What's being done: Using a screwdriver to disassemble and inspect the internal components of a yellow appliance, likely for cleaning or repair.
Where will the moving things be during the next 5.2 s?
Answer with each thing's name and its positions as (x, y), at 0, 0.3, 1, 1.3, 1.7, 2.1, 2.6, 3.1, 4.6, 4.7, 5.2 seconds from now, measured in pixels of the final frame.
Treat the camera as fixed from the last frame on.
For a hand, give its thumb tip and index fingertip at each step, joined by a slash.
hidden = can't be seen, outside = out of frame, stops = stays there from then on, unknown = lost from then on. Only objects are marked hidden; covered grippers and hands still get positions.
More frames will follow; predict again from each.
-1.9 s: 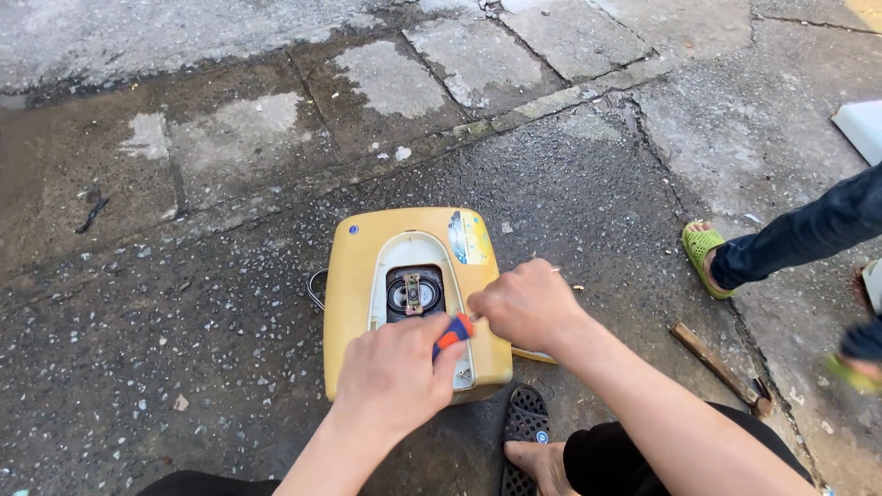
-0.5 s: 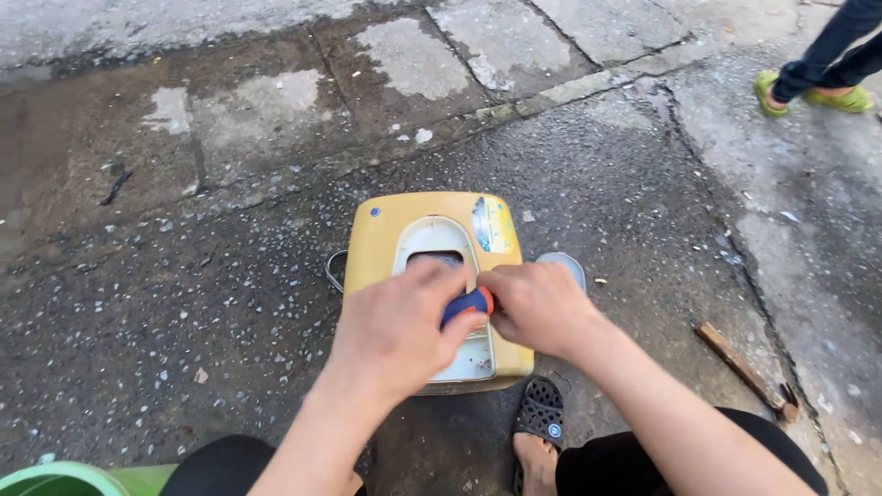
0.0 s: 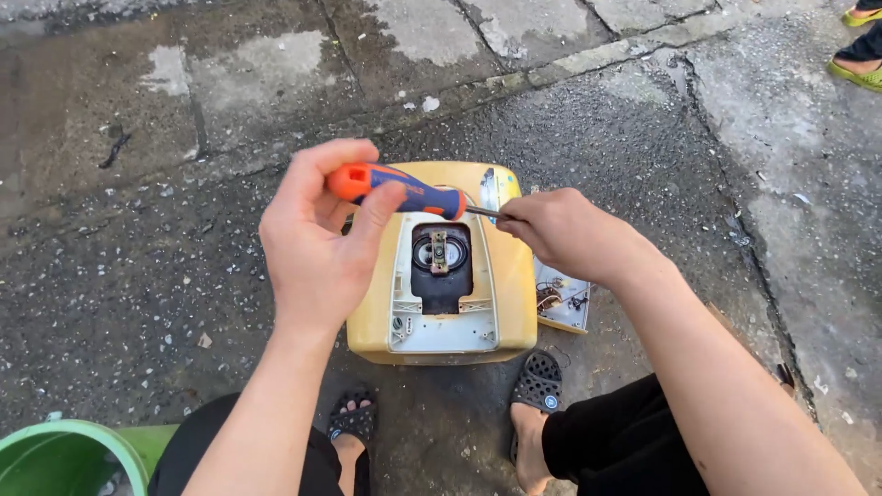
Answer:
orange and blue screwdriver: (420, 198) (363, 208) (406, 196) (409, 213) (325, 187) (322, 193) (328, 183) (390, 206) (567, 282) (565, 268) (511, 228)
left hand: (397, 198)/(365, 152) (354, 182)/(300, 141) (422, 213)/(342, 166) (392, 240)/(358, 168) (319, 210)/(292, 158) (316, 226)/(305, 175) (325, 214)/(311, 155) (388, 236)/(354, 180) unknown
right hand: (507, 227)/(507, 224) (457, 266)/(461, 262) (475, 231)/(471, 211) (461, 227)/(459, 225) (459, 250)/(456, 232) (446, 259)/(444, 250) (439, 244)/(440, 224) (408, 239)/(404, 217) (578, 292)/(582, 284) (573, 284)/(583, 279) (511, 245)/(528, 239)

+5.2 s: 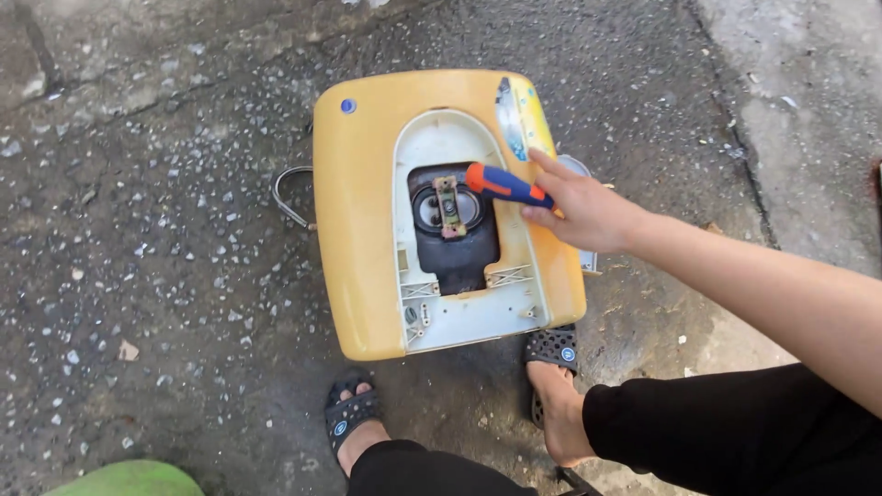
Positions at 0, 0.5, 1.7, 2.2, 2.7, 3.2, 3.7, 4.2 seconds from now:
orange and blue screwdriver: (524, 192) (517, 197) (530, 143) outside (500, 442) (508, 340) (517, 239) (435, 182)
metal socket wrench: hidden hidden (510, 200) (459, 188) (467, 197) (501, 241) (433, 188) hidden
right hand: (527, 216)/(545, 204) (523, 214)/(534, 201) (486, 152)/(506, 158) outside (543, 392)/(536, 394) (558, 411)/(554, 421) (501, 289)/(522, 287) (436, 231)/(436, 206)

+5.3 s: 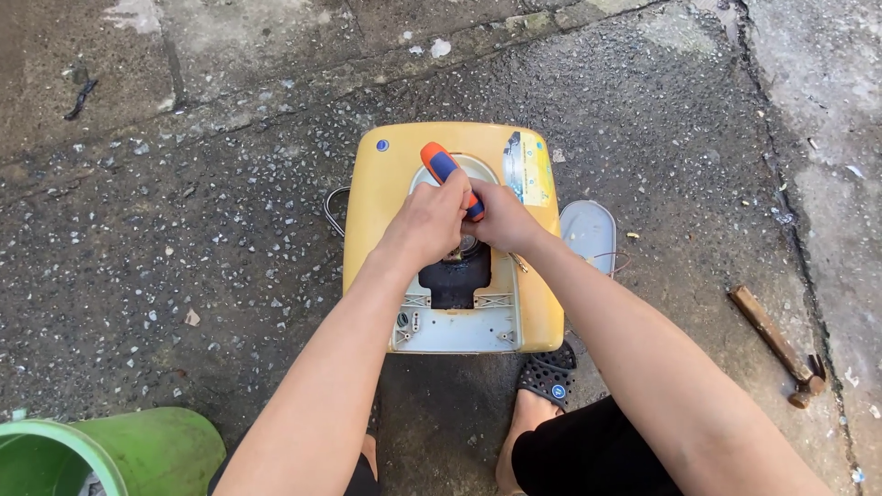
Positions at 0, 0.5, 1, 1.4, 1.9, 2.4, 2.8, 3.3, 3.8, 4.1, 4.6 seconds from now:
orange and blue screwdriver: (459, 190) (463, 191) (446, 183) (428, 190) (410, 193) (431, 218) (432, 214) (421, 204) (417, 189) (414, 180) (430, 182)
metal socket wrench: hidden hidden hidden hidden hidden hidden hidden hidden (447, 232) (457, 213) (453, 208)
left hand: (461, 210)/(461, 207) (462, 216)/(460, 205) (459, 216)/(456, 207) (460, 205)/(435, 216) (447, 210)/(437, 231) (444, 217)/(432, 245) (441, 226)/(435, 243) (450, 215)/(435, 234) (459, 248)/(454, 239) (466, 217)/(455, 214) (462, 213)/(456, 206)
right hand: (450, 232)/(457, 207) (455, 232)/(461, 209) (450, 236)/(454, 215) (453, 236)/(447, 211) (461, 231)/(441, 213) (461, 240)/(440, 220) (457, 230)/(430, 215) (448, 233)/(436, 216) (446, 241)/(454, 224) (445, 240)/(460, 225) (441, 240)/(445, 214)

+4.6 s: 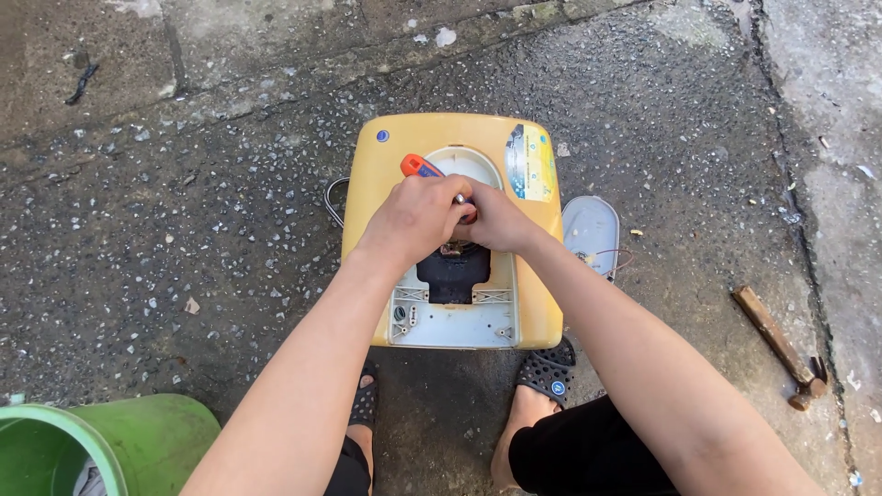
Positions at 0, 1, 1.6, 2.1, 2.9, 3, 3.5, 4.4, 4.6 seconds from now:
orange and blue screwdriver: (436, 175) (405, 198) (603, 217) (581, 254) (583, 230) stops
left hand: (468, 208)/(462, 201) (457, 195)/(447, 227) (459, 193)/(437, 227) (461, 191)/(439, 224) (458, 188)/(437, 210) (454, 191)/(435, 213) (455, 193)/(449, 213) (467, 198)/(456, 218) (477, 203)/(454, 201)
right hand: (446, 235)/(450, 208) (466, 221)/(445, 213) (582, 243)/(595, 236) (585, 293)/(590, 273) (464, 223)/(456, 216) (464, 225)/(461, 221) (476, 227)/(479, 228) (458, 222)/(464, 223) (455, 226)/(463, 222)

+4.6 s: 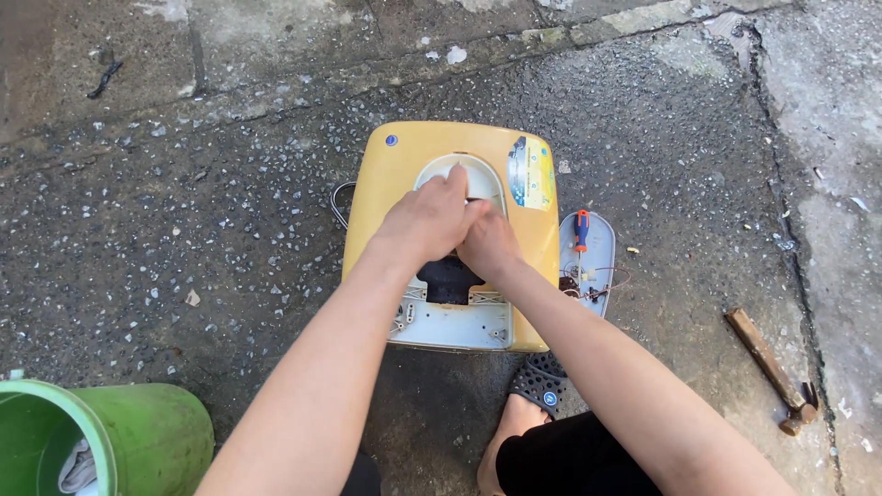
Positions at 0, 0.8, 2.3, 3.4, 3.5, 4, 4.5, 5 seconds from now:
orange and blue screwdriver: (582, 244) (582, 244) (582, 244) (566, 245) (572, 243) (610, 55) (391, 186) (366, 199)
metal socket wrench: (469, 203) (465, 217) (455, 203) (453, 204) (452, 202) (464, 201) (467, 205) (450, 285)
left hand: (478, 204)/(456, 203) (475, 227)/(466, 215) (464, 198)/(440, 235) (465, 193)/(438, 231) (465, 192)/(435, 228) (475, 200)/(453, 196) (469, 210)/(464, 209) (445, 216)/(444, 194)
right hand: (456, 231)/(464, 228) (464, 235)/(473, 234) (562, 297)/(570, 300) (563, 309)/(563, 304) (568, 296)/(568, 295) (534, 189)/(526, 175) (479, 186)/(459, 182) (457, 190)/(438, 188)

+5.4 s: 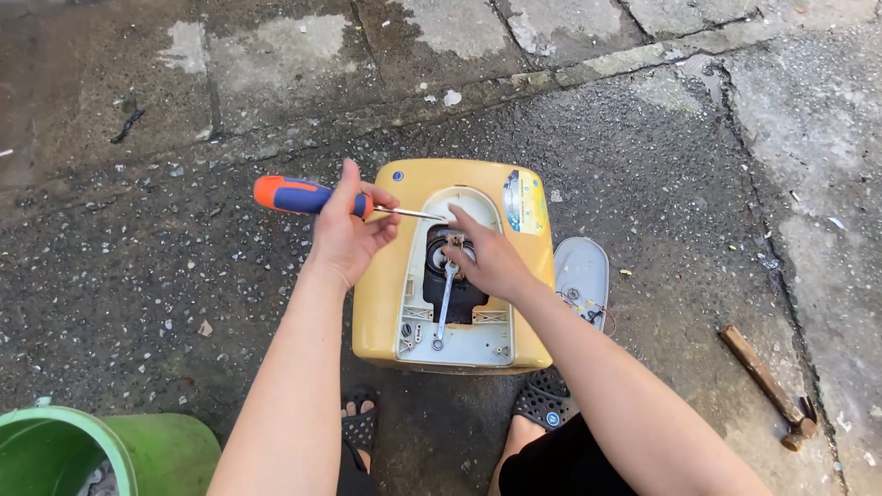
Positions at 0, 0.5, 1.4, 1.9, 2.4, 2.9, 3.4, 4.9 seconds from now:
orange and blue screwdriver: (350, 204) (341, 203) (375, 213) (391, 235) (423, 260) (425, 228) (431, 216) (469, 301)
metal socket wrench: (444, 307) (435, 328) (471, 239) (473, 236) (471, 241) (469, 240) (471, 233) (473, 243)
left hand: (342, 162)/(383, 198) (360, 167)/(384, 192) (403, 208)/(355, 197) (373, 230)/(352, 217) (410, 283)/(390, 258) (382, 237)/(409, 221) (386, 222)/(413, 212) (473, 332)/(456, 321)
right hand: (451, 256)/(446, 230) (439, 297)/(435, 299) (460, 246)/(466, 244) (456, 245)/(466, 241) (457, 246)/(467, 247) (458, 245)/(465, 250) (456, 242)/(464, 249) (460, 249)/(462, 248)

